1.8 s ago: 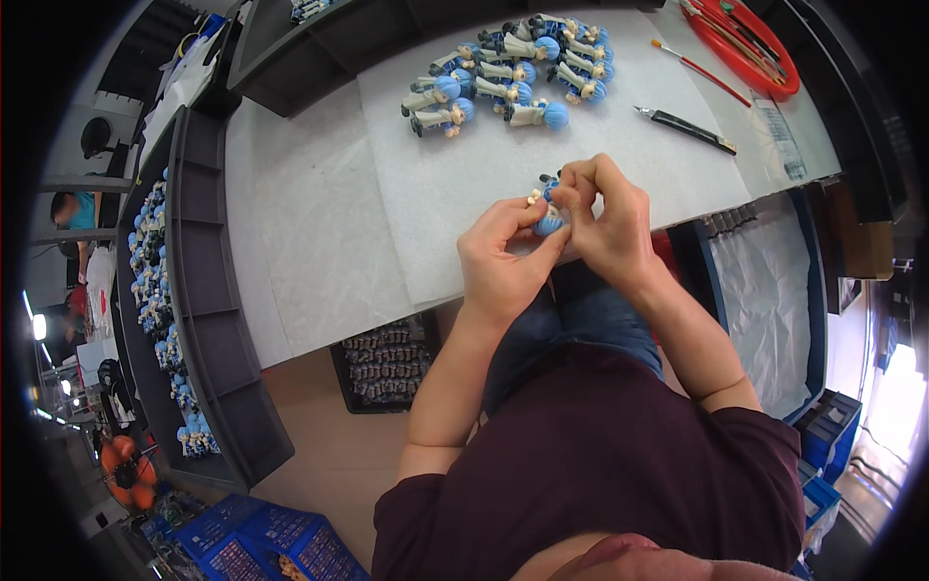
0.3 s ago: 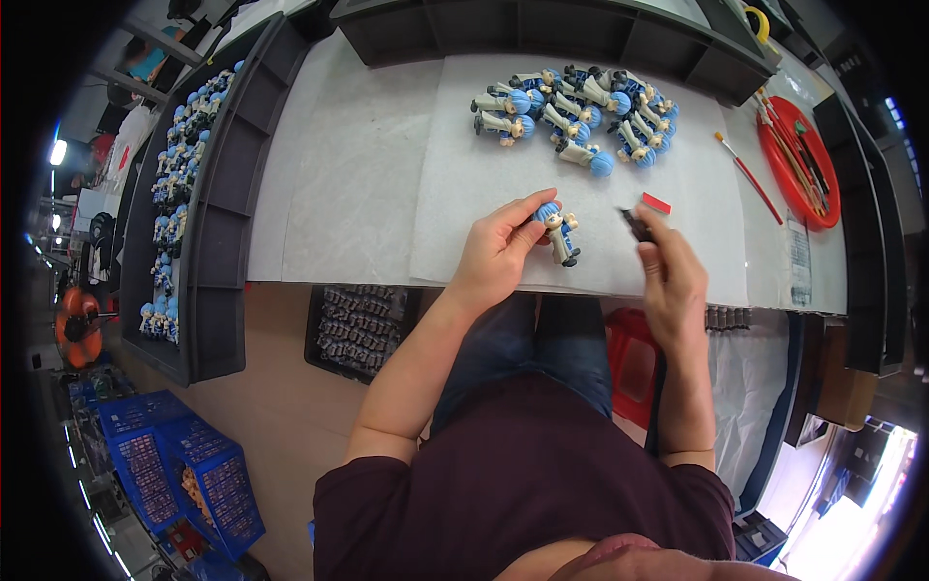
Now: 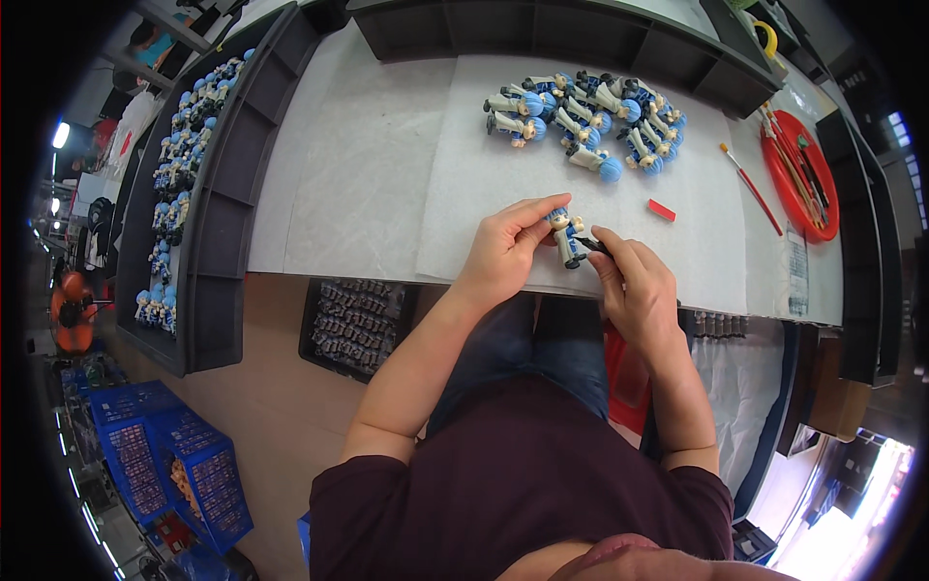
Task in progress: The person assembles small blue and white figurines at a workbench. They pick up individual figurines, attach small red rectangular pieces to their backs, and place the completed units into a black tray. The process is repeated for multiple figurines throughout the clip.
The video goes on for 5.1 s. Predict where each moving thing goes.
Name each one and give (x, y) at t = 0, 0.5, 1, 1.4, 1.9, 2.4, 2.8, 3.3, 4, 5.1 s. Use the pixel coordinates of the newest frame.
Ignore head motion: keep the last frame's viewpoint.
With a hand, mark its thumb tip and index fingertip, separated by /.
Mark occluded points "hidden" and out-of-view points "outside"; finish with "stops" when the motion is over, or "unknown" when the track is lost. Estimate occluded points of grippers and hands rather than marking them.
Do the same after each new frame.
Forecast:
black craft knife: (595, 245) (626, 258) stops

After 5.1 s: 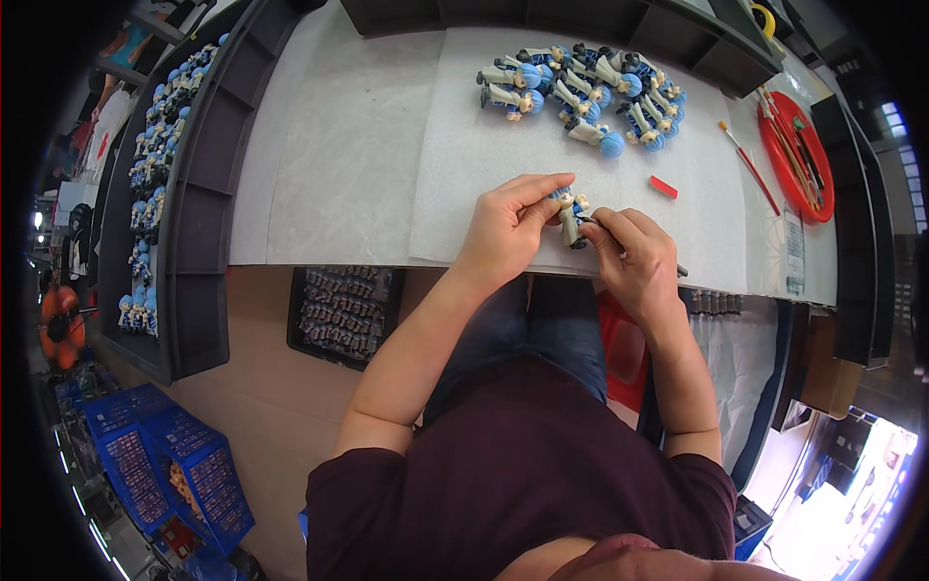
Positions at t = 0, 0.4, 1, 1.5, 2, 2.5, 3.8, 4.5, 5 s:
blue-haired figurine: (570, 216) (571, 215) (569, 210) (566, 213) (570, 212) (569, 215) (555, 198) stops
black craft knife: (633, 243) (633, 242) (623, 224) (715, 198) (717, 208) stops
small red rectangular block: (663, 187) (663, 187) (663, 187) (663, 187) (608, 194) (667, 180) (672, 192) stops
left hand: (552, 205)/(574, 179) (552, 204)/(573, 178) (545, 202)/(571, 179) (552, 206)/(565, 180) (553, 209)/(565, 182) (552, 209)/(568, 184) (529, 198)/(535, 145) (533, 177)/(541, 160) (536, 189)/(537, 162)
right hand: (587, 229)/(598, 220) (587, 227)/(596, 219) (586, 212)/(598, 200) (698, 177)/(703, 161) (619, 210)/(615, 194) (673, 194)/(672, 182) (571, 228)/(581, 180) (560, 231)/(576, 185) (558, 228)/(569, 185)

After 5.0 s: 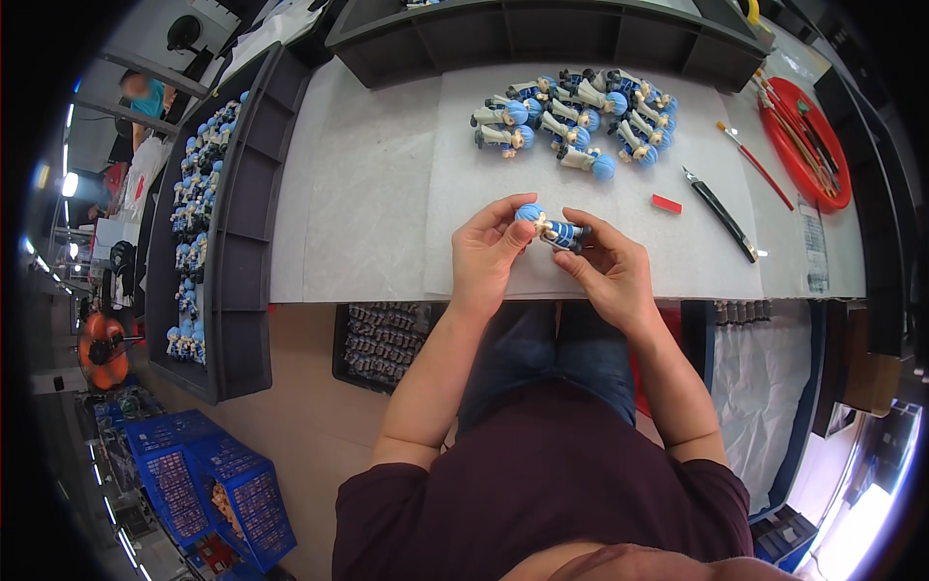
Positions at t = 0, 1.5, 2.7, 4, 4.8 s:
blue-haired figurine: (549, 228) (559, 224) (827, 333) hidden hidden
blue-haired figurine: (586, 163) (586, 163) (586, 163) (587, 167) (540, 225)
left hand: (529, 222)/(531, 195) (530, 224)/(541, 194) (514, 231)/(523, 209) (543, 225)/(555, 209) (503, 205)/(524, 183)
right hand: (559, 256)/(566, 213) (571, 246)/(579, 201) (820, 336)/(824, 338) (602, 182)/(590, 138) (573, 228)/(552, 220)

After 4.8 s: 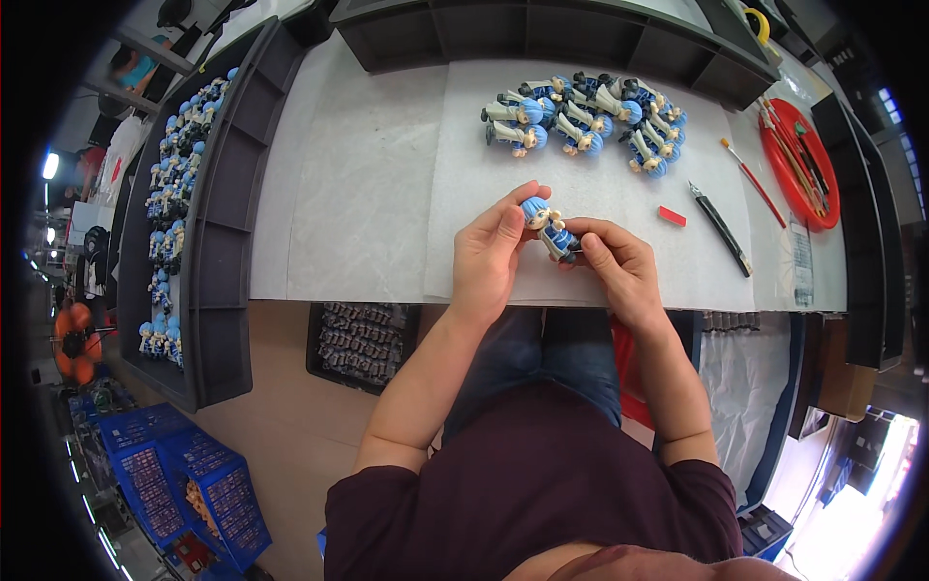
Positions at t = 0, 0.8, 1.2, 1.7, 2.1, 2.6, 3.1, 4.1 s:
small red rectangular block: (671, 216) (671, 216) (671, 216) (671, 216) (671, 216) (671, 216) (671, 216) (634, 229)
left hand: (516, 207)/(537, 185) (520, 204)/(540, 188) (524, 205)/(544, 189) (530, 217)/(534, 177) (538, 227)/(537, 181) (536, 232)/(532, 178) (533, 236)/(528, 177) (562, 243)/(560, 214)
right hand: (585, 235)/(562, 224) (560, 267)/(563, 217) (557, 267)/(567, 217) (563, 255)/(585, 201) (564, 253)/(586, 199) (563, 253)/(583, 199) (563, 252)/(582, 201) (648, 222)/(634, 211)

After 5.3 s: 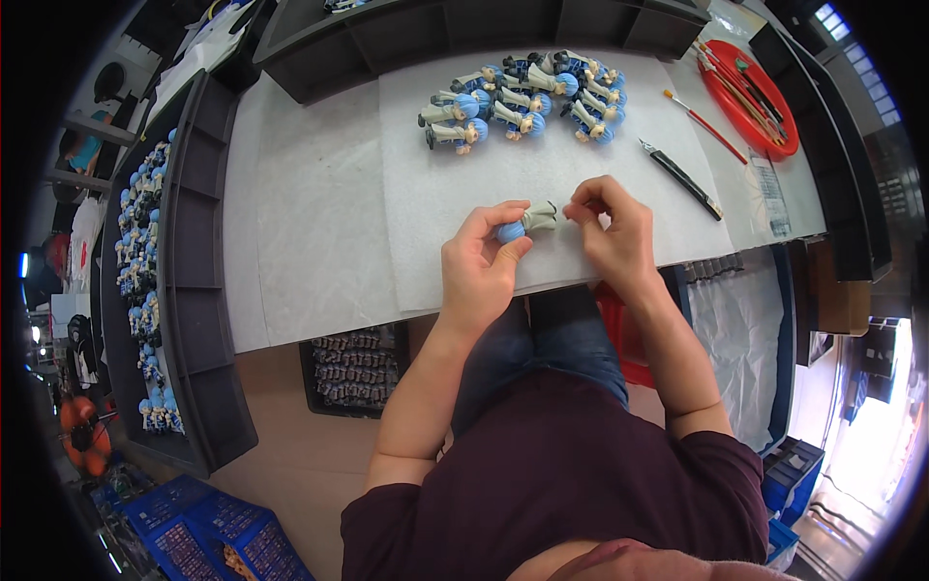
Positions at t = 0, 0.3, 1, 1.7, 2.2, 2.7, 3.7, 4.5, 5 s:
small red rectangular block: (568, 212) (567, 195) (568, 216) (555, 207) (603, 181) stops
blue-haired figurine: (525, 222) (527, 222) (529, 221) (530, 221) (526, 222) (793, 217) hidden hidden hidden
blue-haired figurine: (591, 125) (591, 125) (591, 125) (591, 125) (591, 125) (591, 125) (591, 125) (588, 120) (554, 151)
left hand: (525, 240)/(523, 213) (527, 243)/(525, 215) (528, 243)/(526, 215) (528, 245)/(527, 216) (523, 248)/(509, 189) (522, 245)/(497, 184) (523, 241)/(517, 195) (533, 238)/(532, 202) (525, 224)/(519, 187)
right hand: (570, 207)/(578, 197) (565, 193)/(576, 184) (572, 211)/(589, 208) (566, 197)/(585, 198) (564, 221)/(565, 188) (785, 235)/(795, 228) (793, 261)/(802, 269) (596, 139)/(581, 98) (560, 164)/(557, 108)

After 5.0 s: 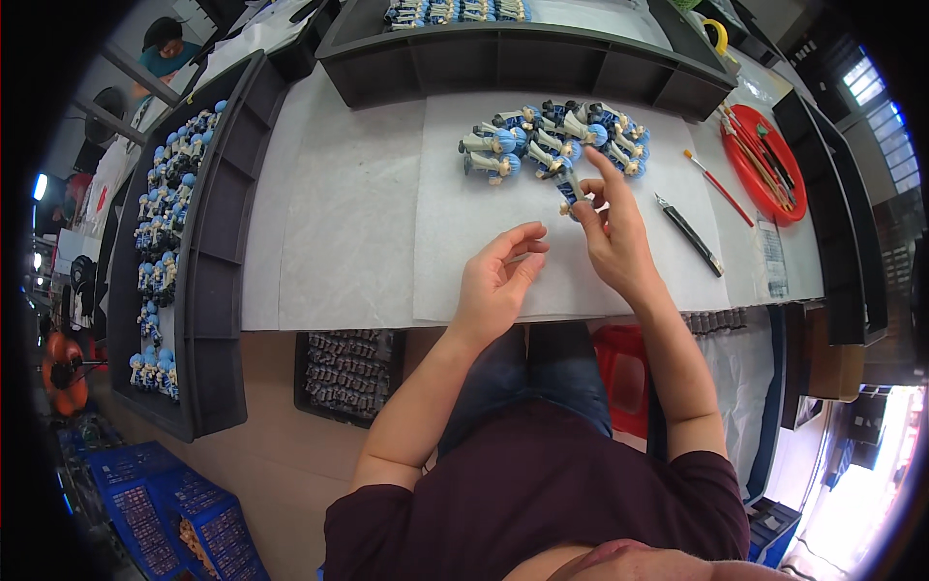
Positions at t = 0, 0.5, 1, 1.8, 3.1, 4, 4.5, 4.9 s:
blue-haired figurine: (576, 196) (537, 237) (532, 245) (540, 242) (539, 247) (773, 266) (746, 316) hidden
left hand: (541, 259)/(540, 224) (510, 232)/(515, 210) (508, 232)/(518, 215) (509, 231)/(521, 213) (521, 259)/(519, 215) (506, 264)/(506, 228) (521, 273)/(529, 248) (549, 229)/(561, 205)
right hand: (580, 209)/(585, 157) (547, 264)/(561, 233) (542, 275)/(552, 245) (558, 266)/(566, 237) (563, 262)/(568, 225) (762, 285)/(780, 279) (749, 320)/(753, 320) (753, 315)/(764, 317)

